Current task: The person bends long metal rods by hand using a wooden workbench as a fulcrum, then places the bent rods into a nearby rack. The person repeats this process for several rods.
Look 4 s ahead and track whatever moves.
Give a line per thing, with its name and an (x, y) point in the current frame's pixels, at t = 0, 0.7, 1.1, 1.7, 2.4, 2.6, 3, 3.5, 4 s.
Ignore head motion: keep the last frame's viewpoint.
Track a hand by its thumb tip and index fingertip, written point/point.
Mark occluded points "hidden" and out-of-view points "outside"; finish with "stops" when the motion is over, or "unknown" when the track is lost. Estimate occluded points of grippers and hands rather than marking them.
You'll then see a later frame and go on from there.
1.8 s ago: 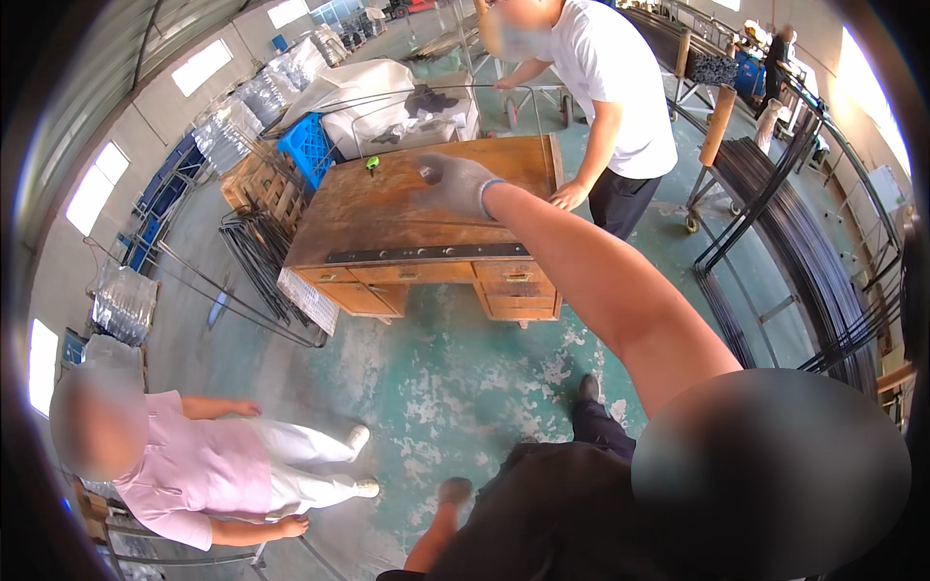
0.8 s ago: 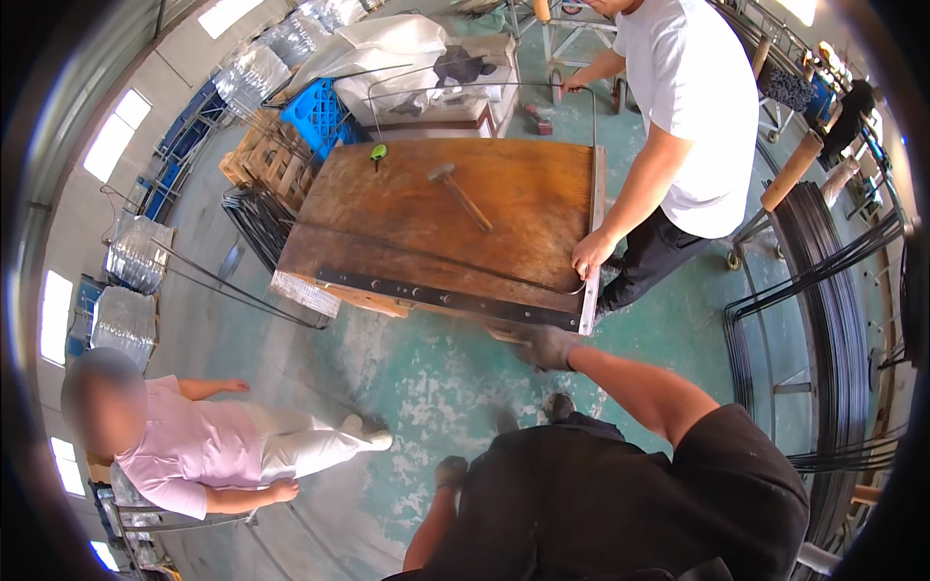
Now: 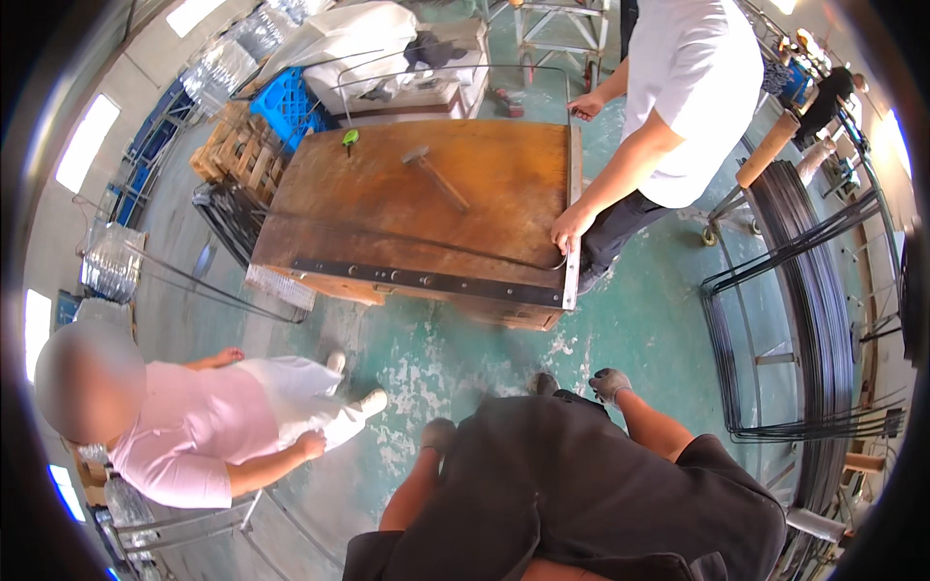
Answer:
left hand: (452, 425)/(452, 430) (447, 431)/(446, 432) (454, 444)/(453, 443) (457, 439)/(457, 438) (450, 423)/(451, 424) (451, 426)/(450, 430) (450, 434)/(448, 440) (452, 414)/(449, 419) (454, 417)/(448, 420)
right hand: (592, 381)/(595, 378) (548, 303)/(554, 280) (549, 314)/(554, 288) (593, 390)/(598, 385) (521, 299)/(536, 272) (522, 299)/(532, 277) (559, 371)/(565, 360) (571, 369)/(579, 353) (548, 259)/(555, 238)

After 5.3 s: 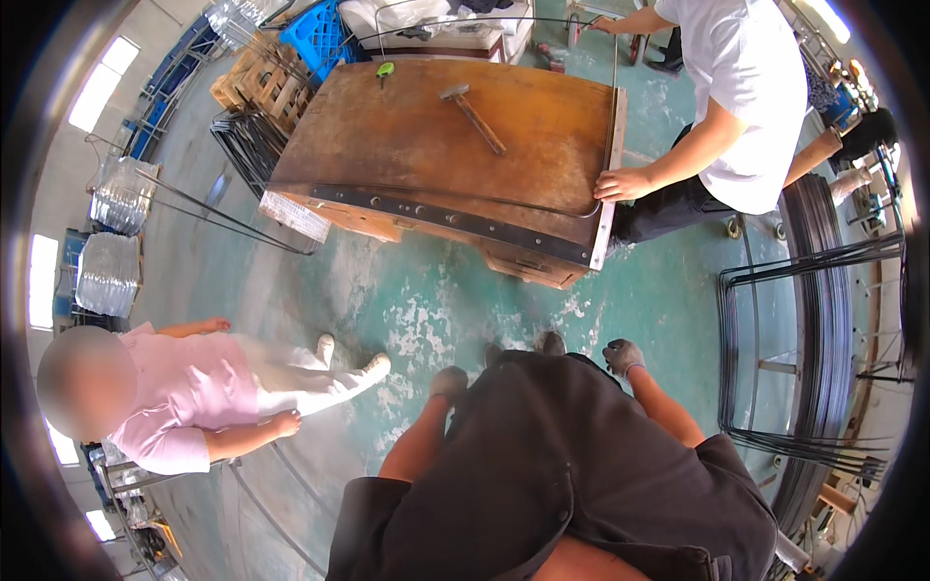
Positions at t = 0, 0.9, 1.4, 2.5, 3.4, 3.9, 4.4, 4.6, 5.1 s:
U-shaped black metal rod: (613, 116) (613, 116) (613, 116) (744, 229) (712, 235) (777, 229) (711, 325) (675, 332) (638, 354)
left hand: (463, 377)/(463, 380) (459, 377)/(461, 379) (463, 388)/(460, 393) (459, 274)/(463, 272) (471, 336)/(471, 337) (456, 326)/(465, 330) (366, 305)/(366, 314) (321, 293)/(318, 295) (316, 280)/(319, 281)
right hand: (606, 350)/(608, 347) (569, 279)/(582, 252) (556, 274)/(564, 253) (753, 207)/(732, 214) (617, 303)/(605, 291) (709, 282)/(647, 290) (792, 301)/(748, 309) (831, 273)/(818, 273) (815, 295)/(808, 298)

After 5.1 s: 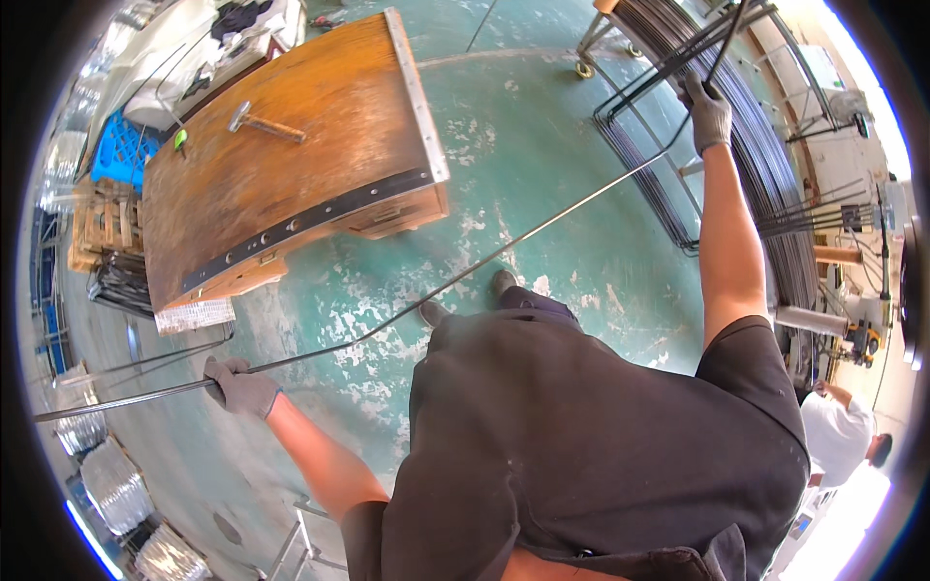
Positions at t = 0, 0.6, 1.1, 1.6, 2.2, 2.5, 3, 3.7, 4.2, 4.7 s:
U-shaped black metal rod: (530, 232) (552, 265) (610, 269) (650, 239) (685, 265) (693, 279) (701, 281) (713, 286) (721, 295) (719, 293)
left hand: (210, 364)/(213, 363) (298, 252)/(306, 261) (432, 152)/(436, 160) (577, 76)/(575, 83) (660, 60)/(656, 62) (689, 61)/(685, 61) (695, 79)/(692, 80) (723, 113)/(719, 113) (724, 111)/(723, 109) (716, 100)/(709, 96)
right hand: (688, 74)/(685, 82) (735, 181)/(716, 193) (776, 324)/(759, 322) (751, 382)/(739, 374) (758, 363)/(748, 362) (777, 369)/(766, 370) (770, 374)/(762, 374) (774, 382)/(767, 382) (763, 422)/(756, 426) (759, 429)/(751, 433)

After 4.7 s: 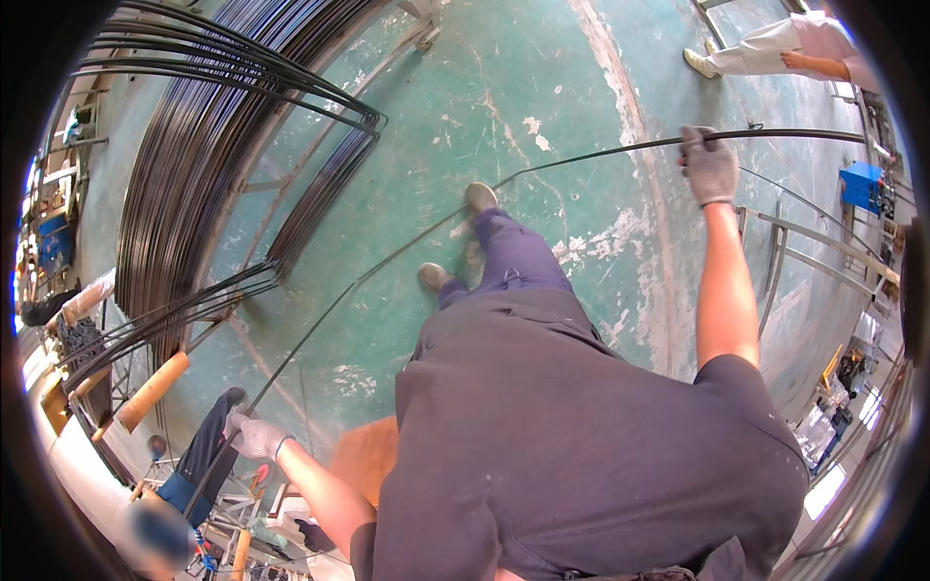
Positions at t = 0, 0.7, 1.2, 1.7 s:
U-shaped black metal rod: (433, 228) (435, 273) (410, 310) (417, 305)
left hand: (233, 415)/(233, 412) (237, 420)/(236, 415) (241, 424)/(242, 421) (255, 418)/(253, 414)
right hand: (684, 127)/(685, 135) (606, 178)/(612, 177) (648, 154)/(650, 159) (692, 139)/(690, 143)

